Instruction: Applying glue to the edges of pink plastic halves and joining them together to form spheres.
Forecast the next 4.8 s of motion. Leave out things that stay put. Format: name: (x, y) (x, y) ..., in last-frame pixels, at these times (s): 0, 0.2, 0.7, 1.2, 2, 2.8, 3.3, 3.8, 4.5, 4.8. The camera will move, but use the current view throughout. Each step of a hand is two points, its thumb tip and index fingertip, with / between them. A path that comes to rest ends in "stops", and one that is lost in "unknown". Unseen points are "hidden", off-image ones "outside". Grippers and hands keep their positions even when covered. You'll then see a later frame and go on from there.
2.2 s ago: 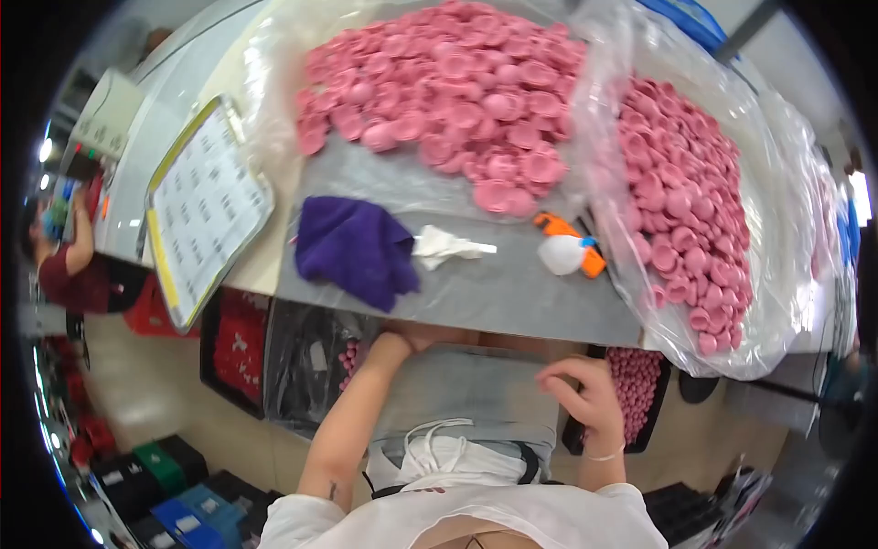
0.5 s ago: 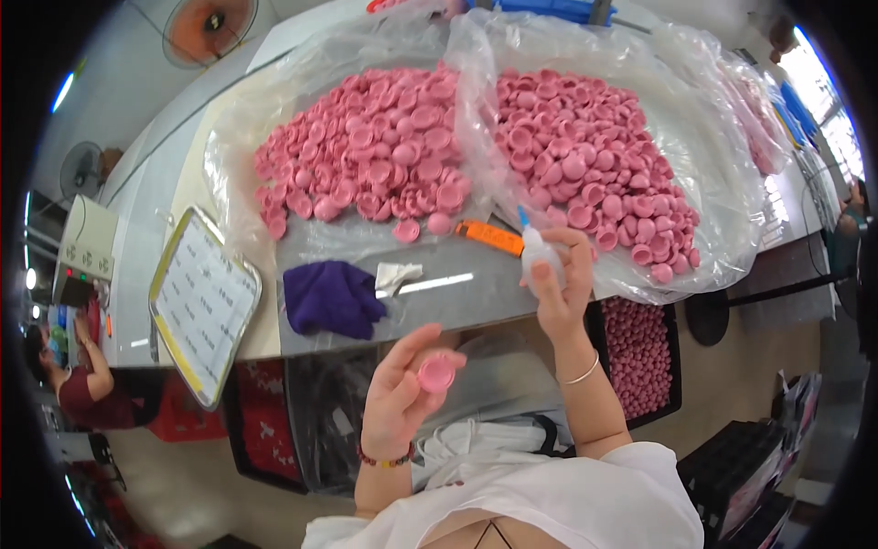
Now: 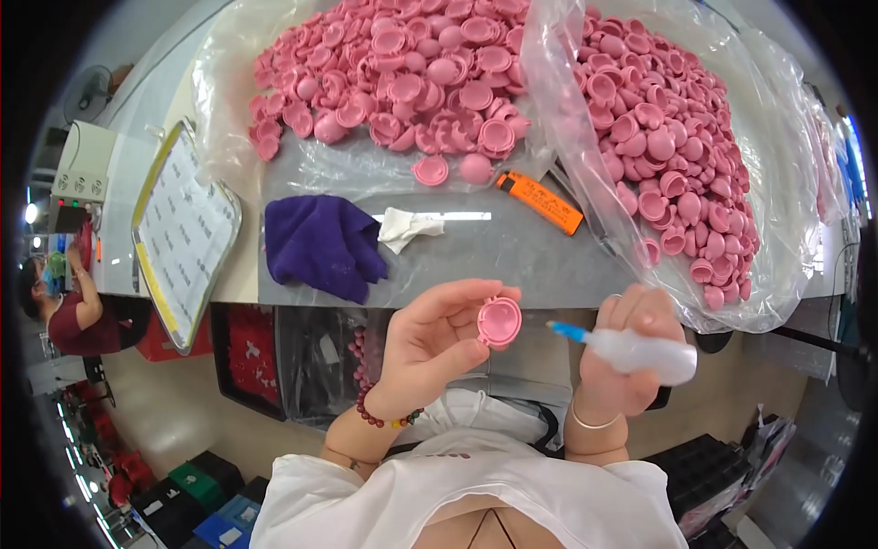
glue bottle with blue nozzle: (637, 354) (601, 376) (578, 380) (583, 371) (579, 360) (504, 219) stops
pink hinged half shell: (499, 321) (500, 327) (494, 333) (490, 330) (487, 329) (452, 337) (474, 329) (464, 318) (498, 331) (502, 327)
pink half shell with ears: (648, 251) (648, 251) (648, 251) (648, 251) (648, 251) (647, 251) (646, 251) (529, 282) (513, 330) (513, 327)
left hand: (487, 348)/(488, 281) (492, 360)/(484, 289) (489, 367)/(479, 304) (490, 369)/(481, 306) (483, 360)/(478, 307) (428, 353)/(442, 288) (455, 354)/(469, 283) (444, 340)/(457, 275) (498, 364)/(494, 304) (503, 364)/(498, 302)
right hand: (645, 398)/(632, 314) (603, 443)/(581, 332) (597, 442)/(564, 340) (602, 428)/(572, 325) (601, 407)/(569, 314) (532, 241)/(560, 198) (663, 263)/(670, 241) (548, 302)/(524, 293) (510, 350)/(523, 312) (505, 352)/(529, 310)

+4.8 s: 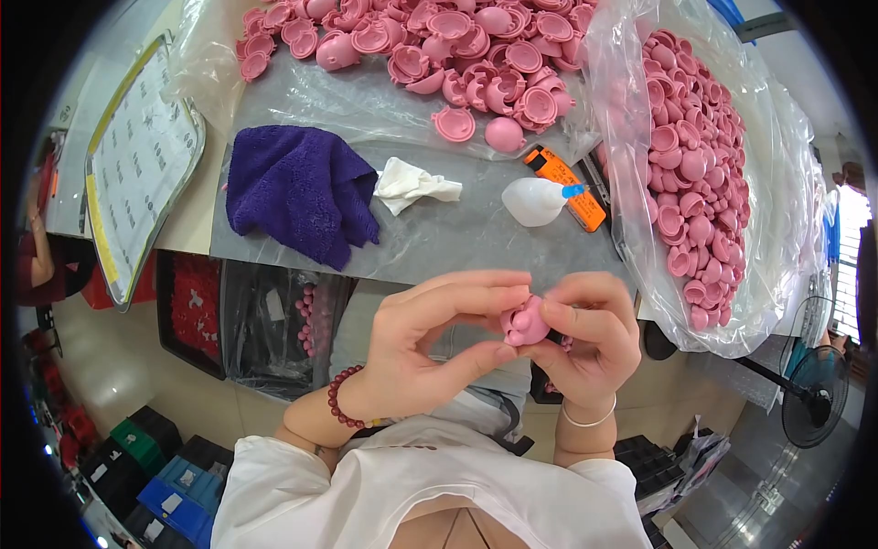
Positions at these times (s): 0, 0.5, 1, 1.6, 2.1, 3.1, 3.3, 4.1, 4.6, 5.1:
glue bottle with blue nozzle: (535, 200) (535, 200) (628, 254) (612, 274) (615, 341) (617, 433) (614, 430) (622, 416) (578, 232) (522, 201)
pink hinged half shell: (516, 323) (480, 336) (335, 304) (138, 137) stops
pink half shell with ears: (528, 324) (468, 323) (313, 294) (138, 139) stops
pink hinged half shell: (454, 125) (454, 125) (454, 125) (462, 118) (526, 339) (509, 346) (508, 345) (502, 350) (456, 375) (496, 346)
left hand: (507, 362)/(515, 293) (483, 383)/(492, 291) (367, 364)/(332, 263) (460, 160)/(481, 127) (544, 377)/(550, 302) (497, 390)/(490, 307) (497, 392)/(491, 305) (494, 397)/(487, 315) (457, 407)/(431, 355) (450, 356)/(501, 276)
right hand: (511, 350)/(548, 308) (583, 279)/(618, 253) (605, 258)/(612, 226) (593, 279)/(600, 247) (623, 377)/(592, 309) (607, 508)/(602, 383) (609, 504)/(595, 381) (619, 486)/(618, 362) (567, 256)/(601, 213) (675, 262)/(692, 246)

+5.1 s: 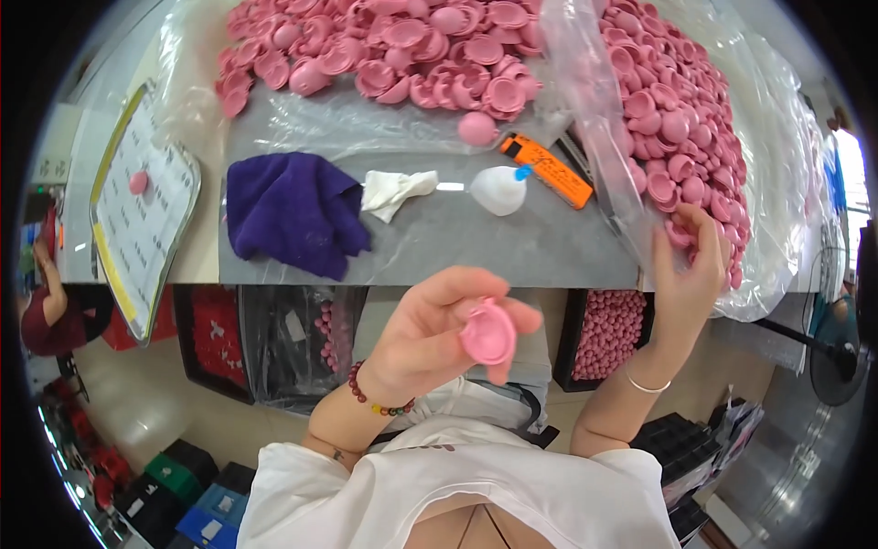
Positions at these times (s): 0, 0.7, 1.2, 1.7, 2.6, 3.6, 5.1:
glue bottle with blue nozzle: (499, 189) (499, 189) (499, 189) (499, 189) (499, 189) (585, 219) (564, 340)
pink hinged half shell: (488, 334) (499, 349) (503, 337) (516, 319) (532, 321) (430, 306) (132, 209)
pink half shell with ears: hidden (693, 232) (555, 249) (570, 328) (542, 323) (424, 294) (132, 211)
left hand: (443, 348)/(487, 266) (459, 349)/(510, 287) (454, 365)/(501, 277) (507, 367)/(500, 290) (528, 369)/(526, 291) (368, 312)/(460, 283) (497, 362)/(503, 322)
right hand: (673, 229)/(688, 210) (688, 243)/(701, 225) (568, 259)/(576, 225) (554, 333)/(572, 291) (530, 337)/(550, 299) (570, 227)/(583, 192) (569, 366)/(548, 299)

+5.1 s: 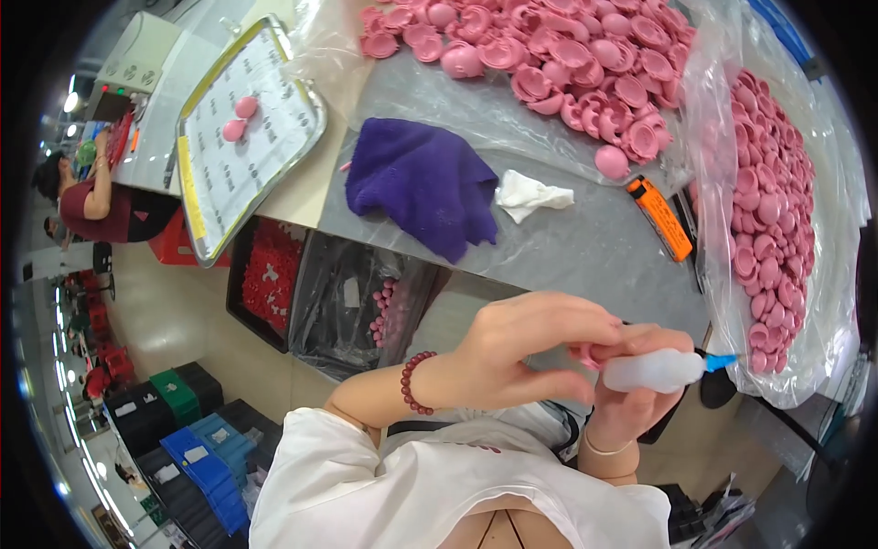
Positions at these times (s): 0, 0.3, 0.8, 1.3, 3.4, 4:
glue bottle with blue nozzle: (654, 371) (713, 364) (675, 433) (678, 420) (630, 234) (630, 234)
pink hinged half shell: (587, 354) (588, 339) (598, 347) (597, 349) (593, 343) (595, 331)
pink half shell with ears: hidden hidden hidden hidden (640, 300) (625, 289)
left hand: (583, 378)/(601, 343) (574, 364)/(582, 277) (580, 384)/(594, 304) (578, 394)/(594, 312) (562, 358)/(596, 291) (580, 369)/(588, 287)
right hand: (652, 394)/(643, 333) (727, 398)/(727, 317) (653, 517)/(676, 390) (665, 501)/(679, 372) (643, 299)/(651, 304) (643, 311)/(648, 281)

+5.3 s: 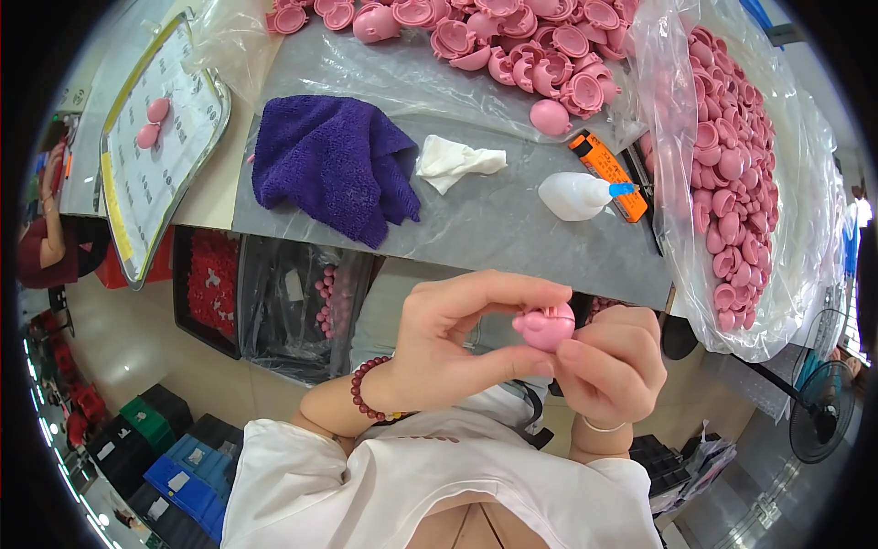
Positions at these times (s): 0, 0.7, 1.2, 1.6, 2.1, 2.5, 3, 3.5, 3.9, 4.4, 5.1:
glue bottle with blue nozzle: (576, 195) (587, 200) (633, 242) (648, 256) (648, 260) (705, 329) (664, 430) (667, 421) (667, 417) (658, 407) (600, 189)
pink hinged half shell: (558, 323) (488, 307) (150, 164) (141, 160) stops
pink half shell with ears: (539, 329) (483, 294) (150, 168) (140, 162) stops
pink hinged half shell: (550, 118) (550, 118) (550, 118) (555, 164) (559, 245) (557, 331) (564, 340) (559, 336) (554, 336) (540, 329) (519, 346)
left hand: (544, 375)/(552, 288) (435, 298)/(518, 288) (153, 146)/(140, 132) (559, 154)/(572, 122) (566, 154)/(558, 120) (554, 344)/(570, 277) (531, 375)/(546, 283) (529, 377)/(546, 288) (527, 384)/(542, 293) (524, 366)/(537, 295) (482, 354)/(516, 299)
right hand: (557, 351)/(576, 345) (572, 221)/(598, 189) (631, 251)/(625, 220) (643, 261)/(636, 228) (645, 268)/(639, 228) (714, 356)/(711, 277) (640, 513)/(648, 382) (653, 504)/(656, 370) (660, 498)/(662, 360) (653, 486)/(649, 348) (604, 215)/(641, 181)

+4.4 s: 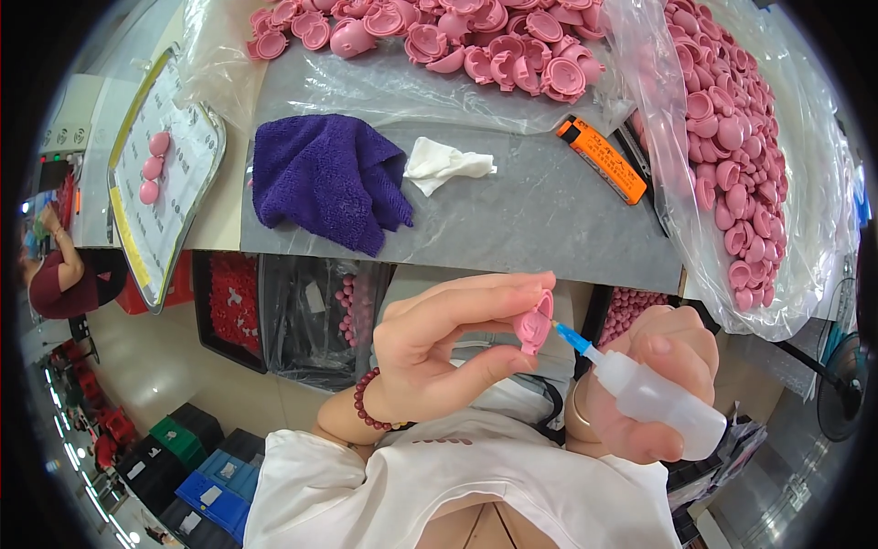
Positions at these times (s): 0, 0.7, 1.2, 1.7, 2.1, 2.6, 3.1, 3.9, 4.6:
glue bottle with blue nozzle: (658, 401) (592, 174) (590, 175) (590, 175) (590, 175) (590, 175) (590, 175) (590, 175) (652, 225)
pink hinged half shell: (535, 324) (510, 342) (531, 337) (540, 321) (538, 318) (543, 318) (551, 328) (521, 340) (484, 354)
pink half shell with ears: hidden hidden (733, 206) (607, 266) (613, 239) (601, 242) (569, 328) (506, 325) (477, 341)
left hand: (526, 362)/(530, 289) (476, 353)/(506, 295) (499, 366)/(532, 272) (509, 340)/(544, 262) (493, 319)/(552, 263) (509, 338)/(539, 259) (541, 370)/(546, 296) (511, 382)/(536, 292) (458, 392)/(493, 321)
right hand: (660, 484)/(647, 337) (601, 200)/(634, 161) (730, 216)/(738, 201) (621, 260)/(622, 250) (623, 243)/(620, 230) (611, 259)/(623, 230) (562, 333)/(585, 306) (622, 223)/(657, 186) (649, 241)/(645, 195)

